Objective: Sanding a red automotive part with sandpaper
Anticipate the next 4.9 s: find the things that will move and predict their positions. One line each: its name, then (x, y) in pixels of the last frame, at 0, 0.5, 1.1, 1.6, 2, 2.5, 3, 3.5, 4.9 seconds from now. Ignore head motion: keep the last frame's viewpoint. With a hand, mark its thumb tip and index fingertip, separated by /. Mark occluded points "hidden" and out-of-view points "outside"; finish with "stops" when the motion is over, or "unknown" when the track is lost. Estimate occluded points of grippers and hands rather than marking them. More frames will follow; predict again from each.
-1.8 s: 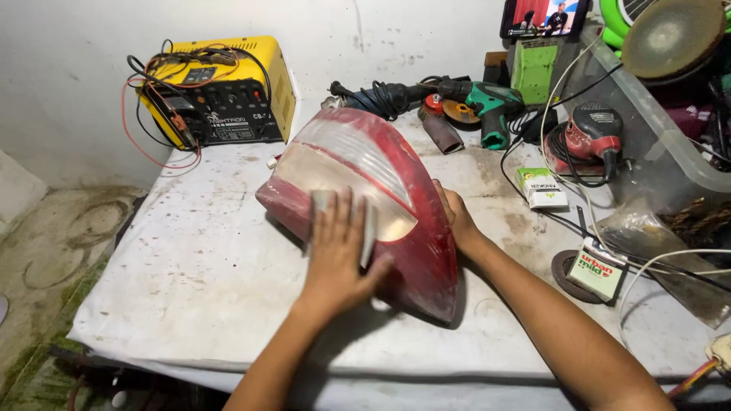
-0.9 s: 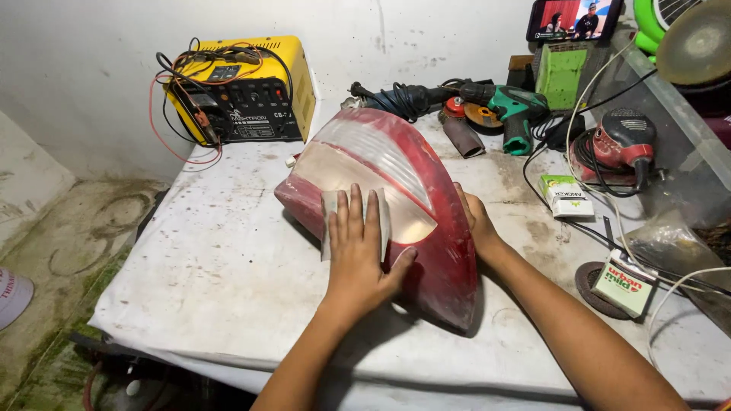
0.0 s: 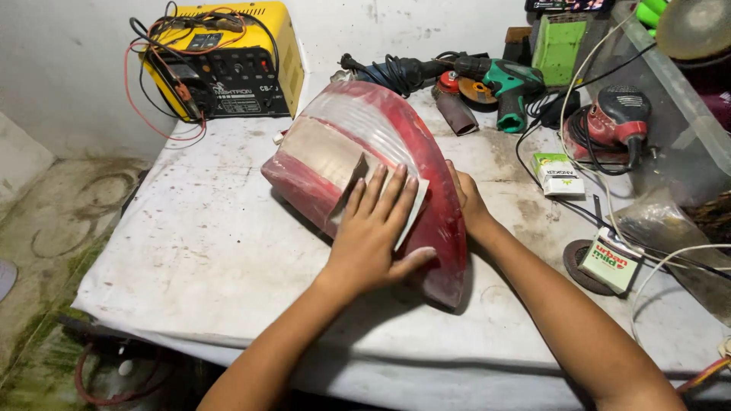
red car tail light: (375, 183) (371, 176) (371, 176) (366, 170) (363, 170) (369, 177) stops
sheet of sandpaper: (377, 201) (431, 263) (458, 284) (403, 205) (423, 233) (452, 262) (462, 274) (436, 247) (452, 272)
left hand: (435, 252)/(416, 181) (425, 293)/(444, 288) (358, 192)/(357, 177) (347, 147)/(344, 116) (346, 160)/(341, 121) (346, 159)/(341, 121) (342, 159)/(339, 124) (345, 158)/(341, 121) (354, 165)/(340, 125)
right hand: (448, 162)/(438, 194) (470, 225)/(450, 219) (424, 355)/(430, 290) (363, 284)/(370, 198) (385, 315)/(392, 226) (401, 334)/(418, 259) (413, 350)/(426, 260) (397, 338)/(403, 241) (408, 348)/(417, 260)

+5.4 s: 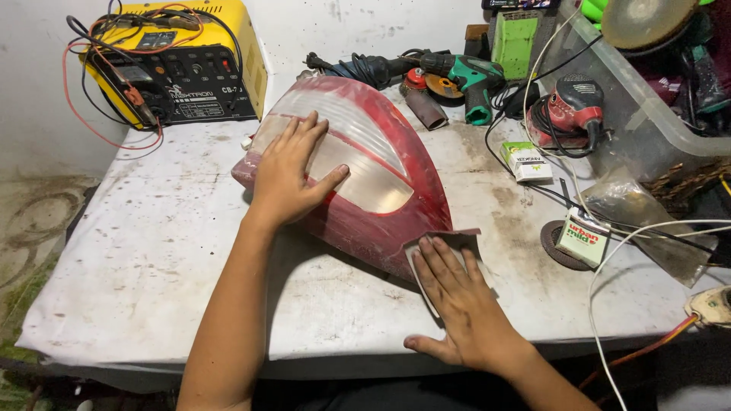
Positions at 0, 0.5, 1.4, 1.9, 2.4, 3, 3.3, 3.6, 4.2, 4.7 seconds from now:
sheet of sandpaper: (443, 269) (439, 251) (411, 222) (415, 230) (425, 248) (429, 233) (441, 244) (431, 227) (424, 221) (441, 254)
right hand: (403, 344)/(414, 256) (397, 326)/(407, 240) (367, 289)/(376, 209) (373, 299)/(382, 217) (387, 320)/(390, 237) (388, 299)/(397, 219) (392, 306)/(409, 225) (387, 295)/(399, 212) (382, 291)/(392, 208) (409, 334)/(409, 243)

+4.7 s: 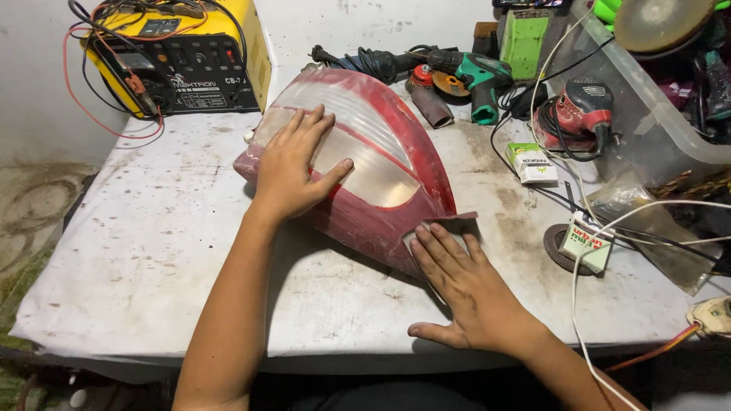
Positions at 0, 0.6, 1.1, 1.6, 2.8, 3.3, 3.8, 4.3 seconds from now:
red car tail light: (352, 169) (350, 166) (352, 166) (352, 164) (355, 164) (361, 170) (366, 176) (352, 169)
sheet of sandpaper: (443, 253) (427, 237) (434, 247) (426, 243) (415, 228) (703, 175) (540, 213) (448, 234)
right hand: (408, 334)/(412, 241) (398, 324)/(392, 236) (410, 335)/(404, 249) (394, 327)/(395, 242) (394, 281)/(384, 229) outside (342, 59)/outside (448, 284)/(420, 246)

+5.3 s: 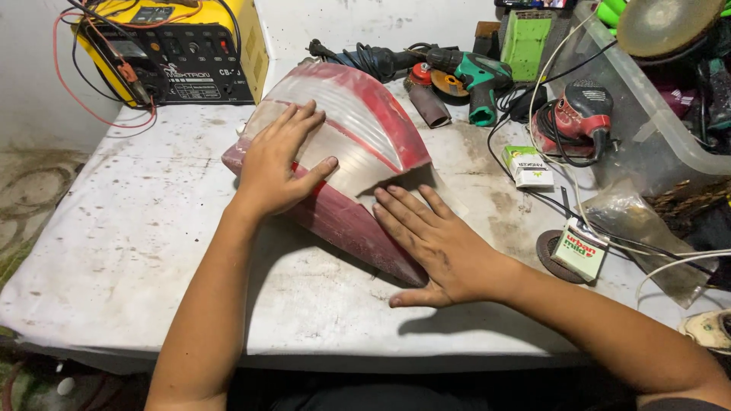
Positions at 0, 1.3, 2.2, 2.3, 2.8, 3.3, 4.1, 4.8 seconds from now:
red car tail light: (336, 163) (339, 162) (340, 176) (326, 180) (337, 176) (344, 169) (344, 171) (343, 176)
sheet of sandpaper: (402, 203) (409, 201) (422, 171) (403, 188) (389, 232) (361, 258) (348, 272) (367, 249)
left hand: (337, 166)/(326, 118) (330, 156)/(324, 115) (272, 128)/(222, 124) (270, 124)/(219, 120) (290, 122)/(264, 103) (284, 119)/(268, 101) (302, 129)/(291, 103) (301, 138)/(293, 109)
right hand: (388, 311)/(373, 208) (387, 292)/(374, 208) (431, 201)/(418, 179) (413, 224)/(396, 201) (375, 290)/(346, 274) (368, 334)/(327, 289) (354, 362)/(319, 312) (349, 345)/(325, 284)

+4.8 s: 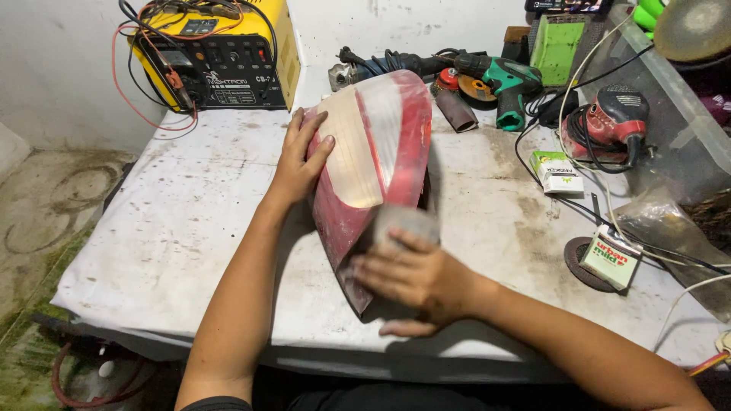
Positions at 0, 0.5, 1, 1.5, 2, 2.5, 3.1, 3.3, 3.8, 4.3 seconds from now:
sheet of sandpaper: (394, 245) (384, 259) (416, 211) (427, 189) (389, 254) (408, 218) (402, 229) (413, 201) (417, 195) (377, 265)
left hand: (332, 141)/(325, 113) (331, 141)/(325, 114) (331, 141)/(325, 114) (336, 141)/(328, 114) (351, 157)/(344, 119) (352, 163)/(347, 121) stops
right hand: (376, 336)/(354, 277) (376, 334)/(352, 292) (397, 285)/(379, 239) (399, 266)/(387, 213) (375, 334)/(353, 291) (390, 287)/(373, 250) (378, 307)/(357, 262) (391, 262)/(378, 230) (390, 271)/(380, 218) (374, 338)/(351, 304)

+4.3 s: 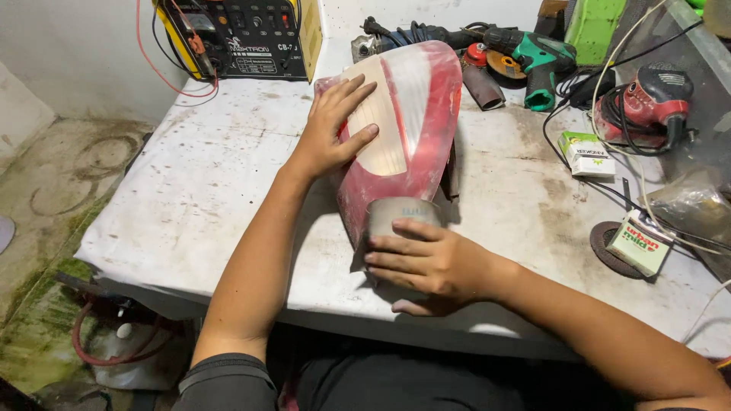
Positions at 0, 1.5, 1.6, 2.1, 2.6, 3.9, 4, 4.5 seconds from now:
sheet of sandpaper: (400, 233) (425, 199) (394, 240) (416, 212) (449, 160) (447, 169) (411, 222) (409, 227)
right hand: (393, 307)/(371, 271) (401, 272)/(382, 231) (391, 306)/(372, 274) (399, 267)/(383, 245) (431, 206)/(416, 189) (421, 219)/(410, 201) (394, 271)/(380, 257) (401, 266)/(382, 263)

